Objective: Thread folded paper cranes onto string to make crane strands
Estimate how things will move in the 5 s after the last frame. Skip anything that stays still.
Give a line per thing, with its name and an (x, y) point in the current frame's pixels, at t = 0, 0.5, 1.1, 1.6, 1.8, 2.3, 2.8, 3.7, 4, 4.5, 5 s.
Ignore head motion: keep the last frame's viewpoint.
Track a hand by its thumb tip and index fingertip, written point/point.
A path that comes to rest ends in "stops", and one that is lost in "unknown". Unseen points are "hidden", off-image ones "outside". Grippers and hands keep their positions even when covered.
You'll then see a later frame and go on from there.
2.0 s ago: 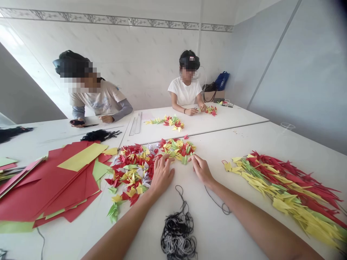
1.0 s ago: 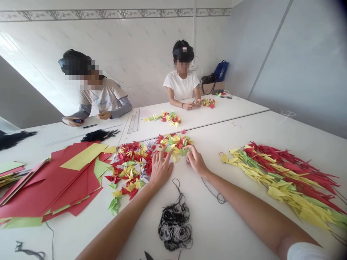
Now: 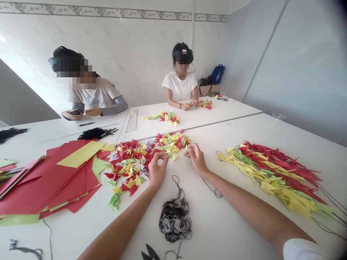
black thread with needle: (210, 188) (172, 156) (173, 154) (173, 154) (172, 154) (173, 155) (172, 155) (169, 155) (189, 160) (188, 144) (186, 149)
green paper crane: (165, 155) (163, 152) (165, 152) (165, 153) (165, 153) (167, 154) (168, 154) (171, 154) (181, 143) (210, 129) (212, 130)
left hand: (166, 156)/(166, 157) (163, 154)/(163, 156) (164, 154)/(165, 158) (164, 154)/(165, 158) (164, 154)/(166, 158) (168, 157)/(169, 157) (167, 156)/(167, 156) (165, 156)/(165, 158) (160, 153)/(161, 156) (157, 154)/(159, 157) (156, 153)/(157, 156)
right hand: (189, 149)/(188, 150) (175, 156)/(171, 157) (178, 155)/(173, 156) (178, 155)/(172, 155) (179, 155)/(172, 155) (177, 155)/(173, 157) (176, 155)/(174, 157) (174, 156)/(175, 156) (185, 144)/(186, 144) (211, 128)/(213, 127) (214, 133)/(212, 129)

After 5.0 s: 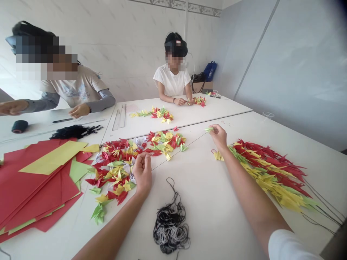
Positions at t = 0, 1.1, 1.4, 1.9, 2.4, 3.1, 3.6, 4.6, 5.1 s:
black thread with needle: (182, 149) (177, 157) (175, 159) (176, 160) (176, 160) (176, 160) (177, 160) (192, 149) (192, 149)
green paper crane: (209, 129) (205, 137) (203, 140) stops
green paper crane: (183, 147) (183, 147) (182, 145) (177, 144) (176, 146) (175, 148) (172, 152) (166, 156) (168, 157)
right hand: (210, 131)/(208, 128) (192, 139)/(189, 139) (182, 148)/(183, 148) (175, 147)/(180, 152) (174, 149)/(178, 154) (174, 149)/(178, 154) (172, 152)/(176, 157) (169, 160)/(169, 161) (173, 155)/(168, 156)

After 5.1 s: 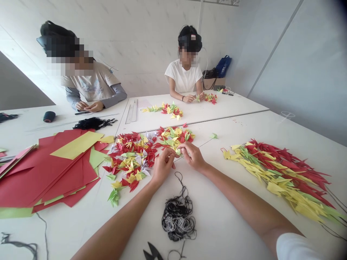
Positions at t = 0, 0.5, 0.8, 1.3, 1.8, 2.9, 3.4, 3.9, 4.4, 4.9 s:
black thread with needle: (202, 145) (203, 145) (202, 147) (188, 152) (213, 120) (249, 128) (220, 147) (220, 136) (186, 150) (179, 158)
green paper crane: (215, 136) (215, 136) (215, 136) (212, 140) (196, 152) (244, 162) (252, 167) (242, 166) (193, 176) (193, 175)
green paper crane: (177, 151) (176, 153) (173, 153) (173, 151) (179, 151) (237, 164) (242, 166) (237, 165) (192, 169) (193, 168)
green paper crane: hidden hidden hidden hidden hidden hidden (167, 135) (152, 118) (145, 117) (159, 126)
left hand: (175, 154)/(175, 154) (171, 152)/(172, 154) (170, 151)/(170, 153) (170, 152)/(170, 155) (175, 154)/(175, 157) (172, 148)/(173, 145) (165, 137)/(166, 137) (150, 120)/(148, 124) (146, 120)/(144, 121) (159, 127)/(158, 129)
right hand: (182, 149)/(177, 150) (183, 149)/(178, 149) (177, 155)/(177, 154) (188, 139)/(188, 141) (254, 97)/(245, 104) (289, 88)/(267, 94) (239, 106)/(230, 113) (239, 89)/(227, 101) (212, 103)/(210, 111) (176, 139)/(180, 145)

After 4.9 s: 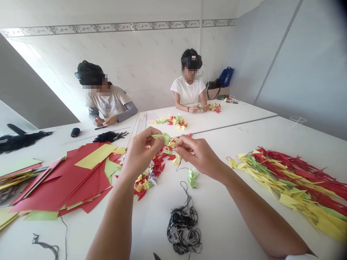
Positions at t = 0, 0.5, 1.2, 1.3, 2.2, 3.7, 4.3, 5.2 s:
black thread with needle: (179, 165) (183, 167) (183, 166) (183, 166) (183, 166) (174, 173) (173, 174) (159, 145)
green paper crane: (163, 138) (166, 138) (165, 138) (165, 138) (165, 139) (170, 145) (174, 147) (175, 153)
left hand: (163, 138)/(162, 140) (165, 139)/(163, 141) (164, 139)/(163, 141) (164, 139)/(163, 141) (164, 140)/(163, 142) (168, 142)/(164, 142) (170, 146)/(172, 147) (120, 122)/(122, 125)
right hand: (176, 148)/(180, 154) (177, 147)/(181, 153) (177, 148)/(181, 154) (177, 148)/(180, 154) (178, 148)/(181, 154) (175, 154)/(174, 145) (175, 154)/(177, 155) (180, 154)/(182, 157)

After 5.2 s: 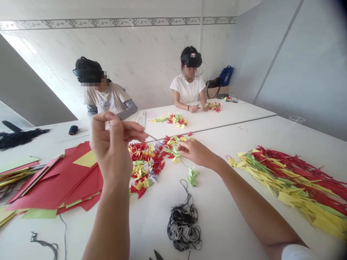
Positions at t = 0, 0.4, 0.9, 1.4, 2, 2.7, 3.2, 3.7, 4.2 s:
black thread with needle: (160, 142) (158, 154) (160, 153) (167, 166) (171, 167) (170, 167) (170, 166) (177, 160) (178, 159)
green paper crane: (176, 151) (169, 175) stops
green paper crane: hidden hidden (192, 146) (185, 131) (184, 131) (184, 131) (184, 130) (180, 135) (179, 137)
left hand: (121, 119)/(122, 122) (127, 120)/(123, 119) (153, 129)/(152, 129) (169, 142)/(171, 145) (174, 143)/(176, 146) (173, 143)/(175, 146) (173, 142)/(174, 146) (173, 144)/(175, 137) (173, 144)/(177, 134)
right hand: (181, 152)/(182, 155) (192, 147)/(188, 149) (195, 146)/(190, 145) (190, 130)/(187, 128) (189, 128)/(186, 126) (189, 128)/(186, 126) (191, 127)/(188, 124) (187, 135)/(189, 131) (187, 139)/(181, 138)

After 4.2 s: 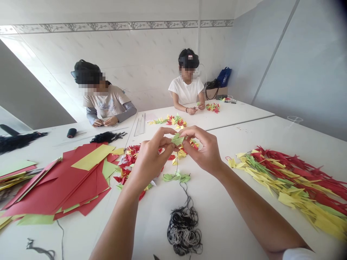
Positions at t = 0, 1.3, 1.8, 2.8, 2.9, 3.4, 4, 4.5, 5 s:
black thread with needle: (177, 162) (201, 130) (200, 148) (181, 156) stops
green paper crane: (178, 177) (183, 173) (192, 167) (187, 172) stops
green paper crane: (169, 178) (182, 165) (194, 165) (185, 169) stops
green paper crane: (177, 139) (179, 148) (199, 164) (190, 166) stops
green paper crane: hidden hidden hidden (167, 136) (167, 136) (167, 136) (172, 136) (175, 138) (178, 142)
left hand: (171, 146)/(176, 136) (177, 152)/(174, 156) (167, 152)/(169, 149) (166, 135)/(167, 129) (166, 135)/(167, 129) (166, 135)/(168, 129) (160, 135)/(160, 128) (171, 139)/(164, 132) (175, 139)/(175, 140)
right hand: (186, 141)/(180, 140) (256, 106)/(242, 104) (212, 116)/(210, 120) (179, 147)/(182, 150) (179, 147)/(182, 150) (180, 145)/(183, 149) (181, 140)/(184, 146) (180, 141)/(179, 134) (179, 145)/(179, 144)

